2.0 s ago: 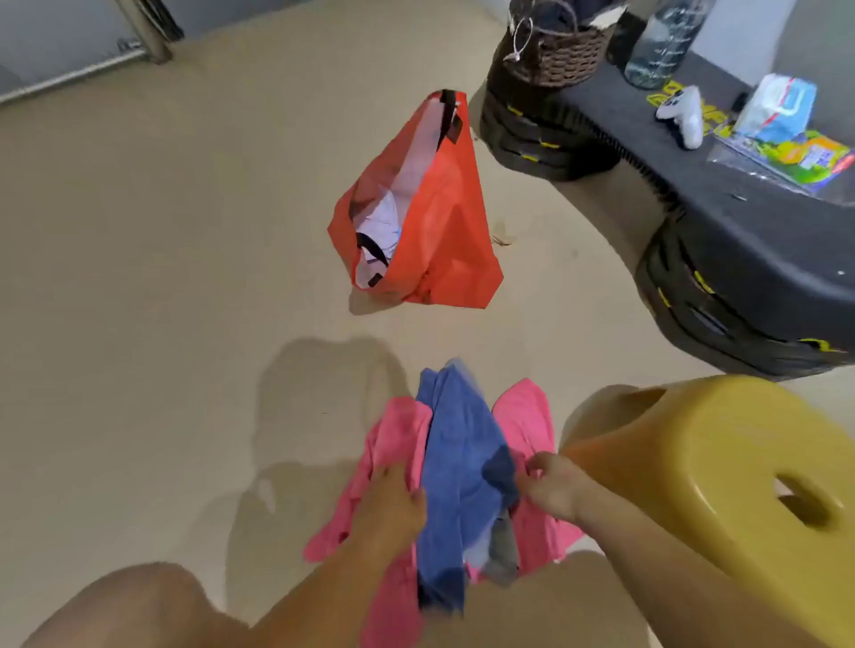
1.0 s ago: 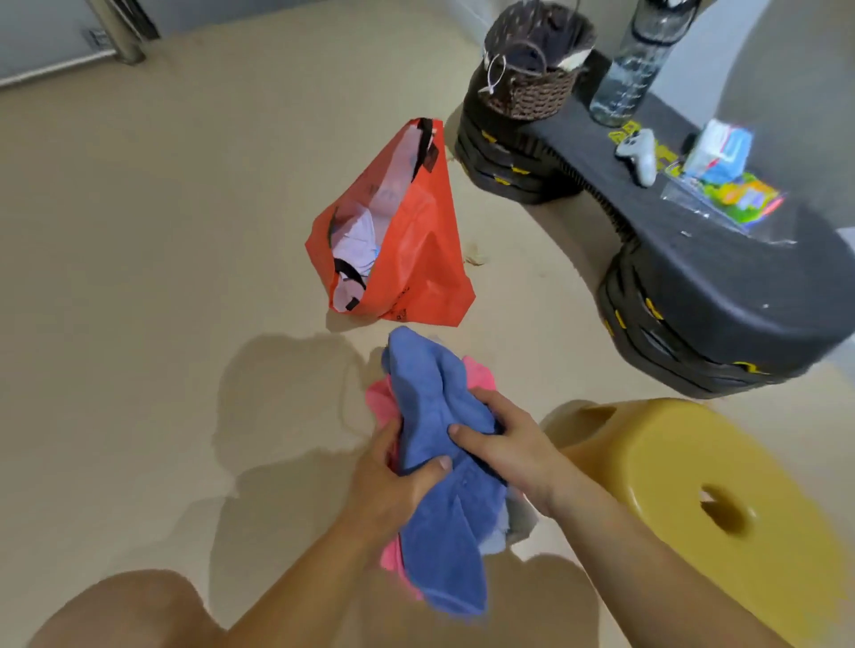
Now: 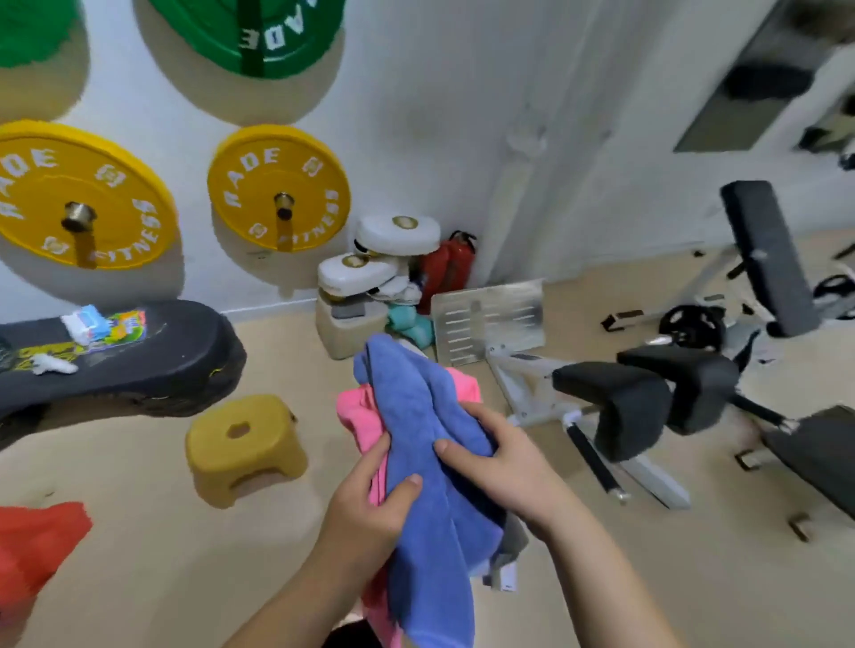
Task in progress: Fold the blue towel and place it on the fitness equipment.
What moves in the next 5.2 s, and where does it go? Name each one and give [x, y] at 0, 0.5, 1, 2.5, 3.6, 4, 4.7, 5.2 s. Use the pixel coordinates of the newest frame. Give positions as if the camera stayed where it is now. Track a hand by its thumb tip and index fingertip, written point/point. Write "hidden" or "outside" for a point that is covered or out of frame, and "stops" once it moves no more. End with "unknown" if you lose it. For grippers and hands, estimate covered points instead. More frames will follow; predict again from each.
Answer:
blue towel: [427, 481] outside outside [734, 345] [785, 339] [851, 311] [823, 285] [826, 302]
bundle of pink and gray towels: [407, 468] [739, 541] [766, 435] [681, 387] [683, 403] stops
left hand: [414, 482]/[414, 436] outside outside [737, 342]/[736, 349] [778, 314]/[785, 326] [838, 291]/[839, 299] [764, 262]/[764, 269] [781, 277]/[786, 287]
right hand: [438, 445]/[440, 415] outside outside [754, 358]/[744, 344] [773, 327]/[774, 330] [833, 281]/[828, 295] outside/[850, 260] [848, 262]/[844, 279]

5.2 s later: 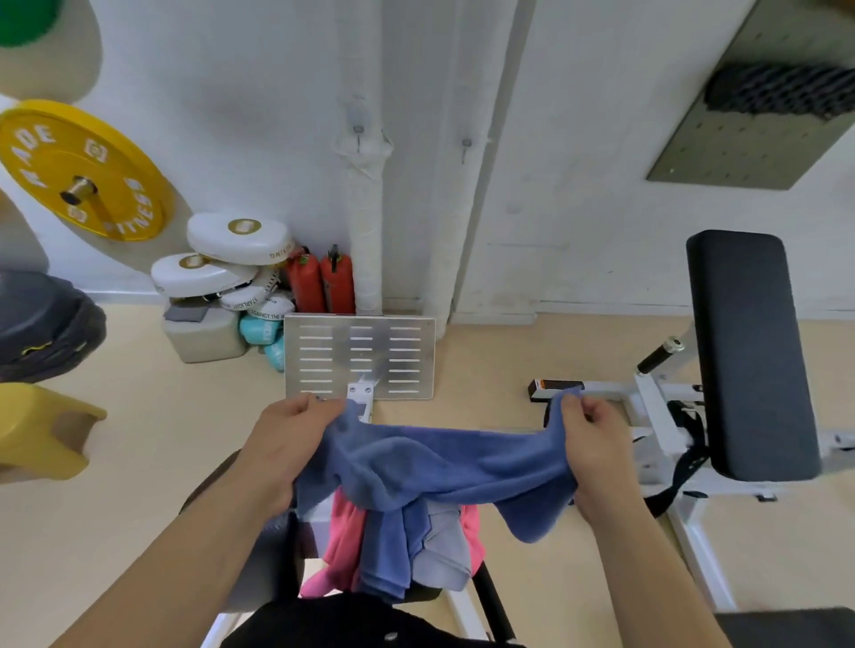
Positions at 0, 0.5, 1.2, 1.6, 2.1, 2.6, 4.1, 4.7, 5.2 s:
blue towel: [448, 464] [446, 480] [161, 497] [48, 424] [94, 415] [123, 391] [176, 380] [201, 507] [219, 460]
left hand: [344, 398]/[333, 420] [432, 415]/[455, 406] [203, 425]/[199, 390] [59, 374]/[70, 377] [6, 307]/[10, 299] [9, 310]/[16, 304] [41, 336]/[65, 333] [125, 422]/[126, 438] [136, 403]/[150, 407]
right hand: [570, 394]/[565, 424] [458, 402]/[457, 413] [221, 410]/[170, 407] [144, 409]/[105, 364] [212, 448]/[247, 440] [279, 417]/[278, 408] [323, 330]/[323, 336] [321, 430]/[319, 435] [324, 400]/[314, 392]

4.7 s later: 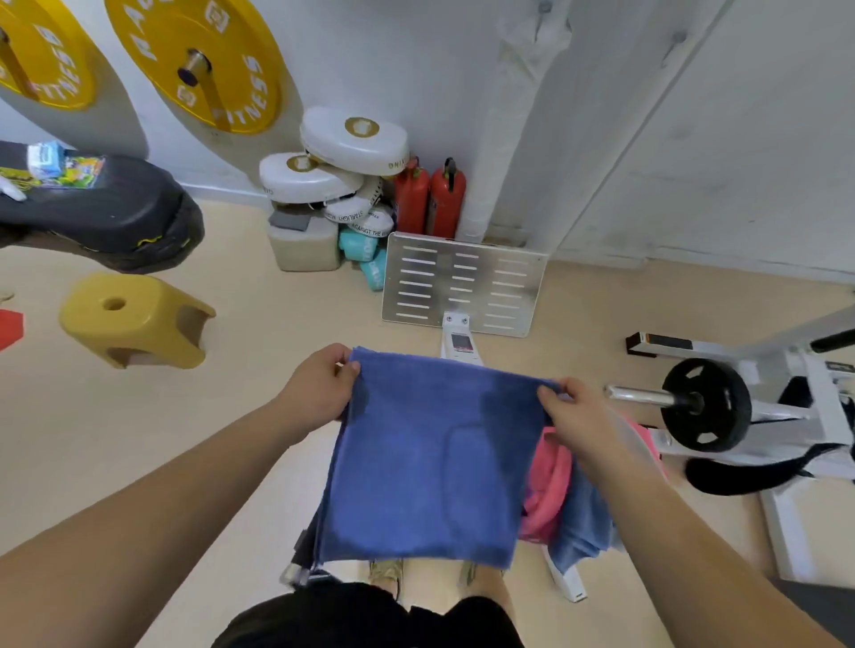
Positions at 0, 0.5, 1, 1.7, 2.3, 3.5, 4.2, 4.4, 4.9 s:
blue towel: [434, 457] [438, 410] [430, 454] [428, 462] [420, 439] [440, 449] [430, 457] stops
left hand: [352, 360]/[355, 378] [349, 337]/[360, 343] [321, 453]/[341, 448] [356, 433]/[362, 407] [344, 419]/[332, 419] [472, 443]/[472, 416] [399, 491]/[400, 468] [396, 480]/[399, 479] [391, 492]/[391, 493]
right hand: [544, 392]/[538, 396] [541, 359]/[536, 350] [541, 475]/[526, 470] [483, 423]/[477, 408] [494, 428]/[508, 424] [488, 448]/[477, 434] [431, 458]/[425, 423] [423, 449]/[423, 425] [428, 467]/[426, 419]

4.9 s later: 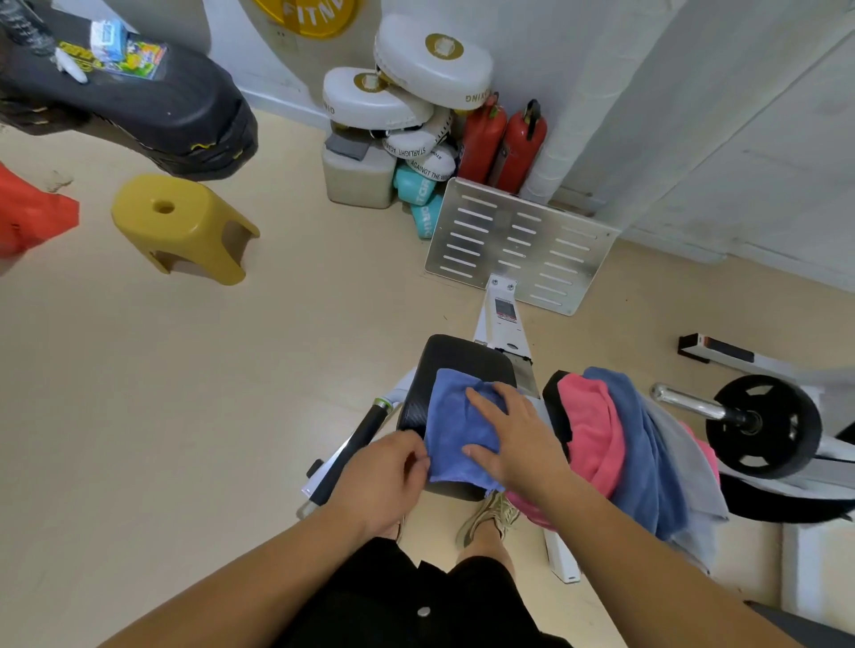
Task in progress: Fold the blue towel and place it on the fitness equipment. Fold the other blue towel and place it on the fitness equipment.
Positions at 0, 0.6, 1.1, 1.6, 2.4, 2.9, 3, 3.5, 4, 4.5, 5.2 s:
blue towel: [461, 428] [464, 420] [470, 419] [472, 421] [471, 421] [480, 438] stops
blue towel: [644, 454] [644, 454] [644, 454] [644, 454] [644, 454] [656, 487] [661, 488] [670, 486] [688, 513] [675, 503] [754, 559]
bundle of pink and gray towels: [625, 452] [625, 452] [625, 452] [625, 452] [625, 452] [648, 462] [650, 463] [646, 466] [655, 481] [592, 490] [592, 490]
left hand: [424, 459]/[424, 460] [437, 431]/[423, 386] [459, 438]/[469, 411] [462, 434]/[470, 411] [455, 452]/[468, 405] [611, 493]/[608, 487] [635, 480]/[629, 471] [665, 480]/[650, 472] [699, 500]/[697, 504] [653, 549]/[679, 525] [660, 477]/[662, 503]
right hand: [466, 440]/[471, 389] [482, 460]/[492, 403] [492, 458]/[497, 475] [500, 463]/[512, 470] [483, 453]/[497, 399] [668, 509]/[663, 492] [690, 523]/[679, 498] [704, 534]/[689, 493] [711, 512]/[690, 500] [670, 530]/[685, 526] [816, 588]/[797, 567]

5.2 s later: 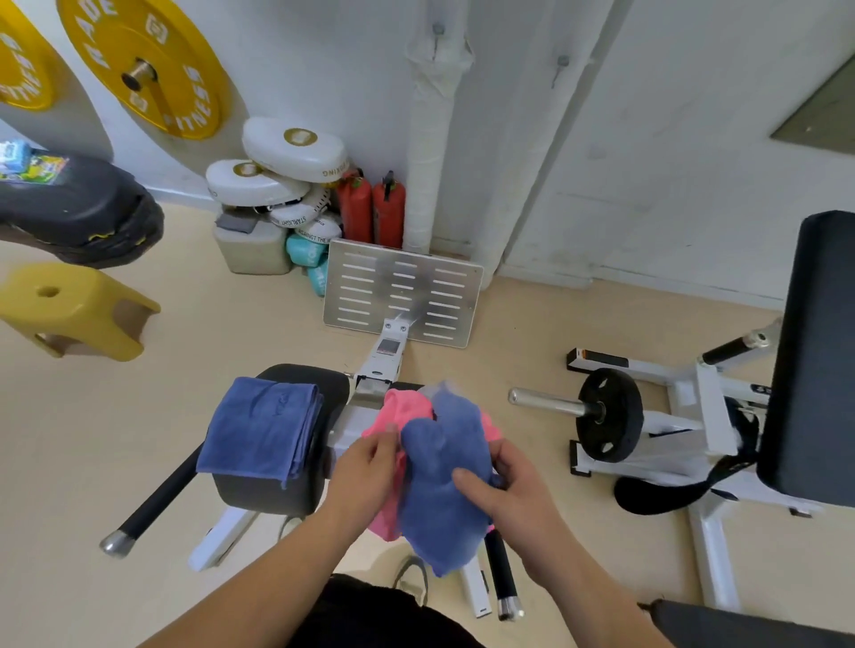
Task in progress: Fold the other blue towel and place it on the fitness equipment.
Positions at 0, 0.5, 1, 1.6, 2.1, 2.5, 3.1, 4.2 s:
blue towel: [445, 478] [440, 434] [460, 517] [444, 461] [525, 442] [538, 512] [507, 425] [549, 462]
left hand: [390, 431]/[404, 457] [394, 400]/[411, 396] [426, 444]/[432, 413] [395, 322]/[423, 337] [508, 239]/[513, 262] [581, 396]/[622, 419] [480, 246]/[492, 230] [458, 372]/[480, 351]
right hand: [455, 480]/[467, 475] [499, 448]/[501, 419] [439, 415]/[450, 379] [551, 435]/[547, 379] [569, 350]/[577, 376] [564, 374]/[556, 392] [574, 466]/[598, 484] [672, 462]/[661, 492]

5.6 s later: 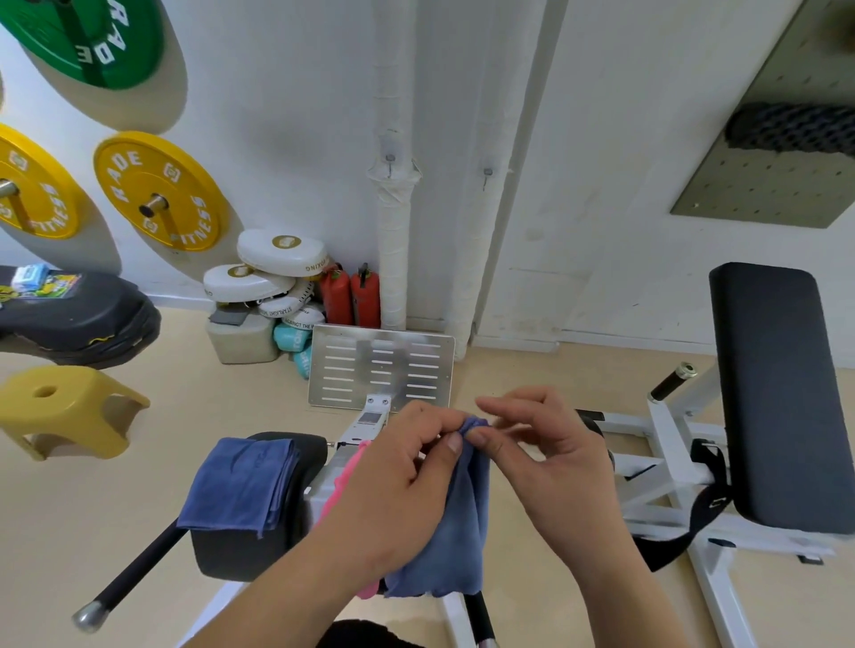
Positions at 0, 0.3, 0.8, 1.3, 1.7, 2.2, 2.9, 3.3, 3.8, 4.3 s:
blue towel: [452, 514] [464, 512] [486, 496] [517, 475] [523, 488] [495, 492] [492, 503] [500, 497] [524, 469] [477, 448]
left hand: [454, 433]/[487, 423] [470, 463]/[498, 427] [448, 491]/[436, 491] [440, 467]/[447, 467] [426, 504]/[436, 501] [406, 525]/[408, 529] [440, 518]/[456, 497] [423, 488]/[430, 489] [396, 466]/[402, 459] [377, 402]/[376, 394]
right hand: [473, 435]/[476, 409] [477, 432]/[471, 408] [549, 392]/[551, 400] [638, 389]/[632, 394] [581, 393]/[578, 394] [526, 417]/[524, 421] [511, 436]/[506, 442] [539, 426]/[533, 434] [664, 395]/[657, 403] [641, 409]/[626, 408]

